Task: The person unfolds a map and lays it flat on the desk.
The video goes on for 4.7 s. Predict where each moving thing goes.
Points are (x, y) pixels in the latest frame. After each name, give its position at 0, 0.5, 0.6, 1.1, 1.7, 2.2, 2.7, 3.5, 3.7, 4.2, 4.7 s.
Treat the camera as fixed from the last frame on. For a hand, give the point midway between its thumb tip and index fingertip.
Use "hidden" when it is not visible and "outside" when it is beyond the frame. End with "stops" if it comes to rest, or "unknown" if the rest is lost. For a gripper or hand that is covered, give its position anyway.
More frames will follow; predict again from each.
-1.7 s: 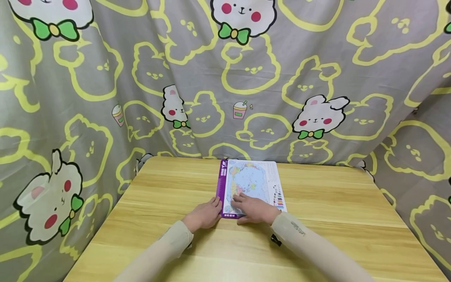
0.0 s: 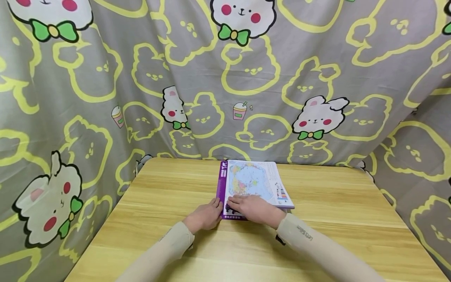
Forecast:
folding world map with purple border: (254, 189) (257, 187) (257, 187) (259, 185) (261, 184) (265, 184) stops
right hand: (233, 207) (239, 200) (240, 199) (243, 201) (252, 200) (263, 197) (270, 196) (278, 193) (281, 192) (287, 193) (291, 193)

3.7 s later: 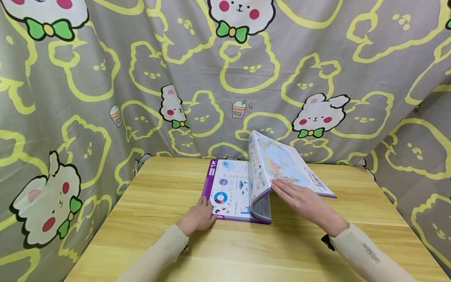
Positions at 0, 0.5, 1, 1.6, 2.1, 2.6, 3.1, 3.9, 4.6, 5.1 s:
left hand: (213, 210) (209, 211) (206, 210) (205, 210) (203, 210) (196, 208) (189, 206) unknown
right hand: (280, 192) (286, 193) (290, 193) (297, 194) (303, 194) (308, 196) (311, 197) (312, 206) (311, 214) (308, 217)

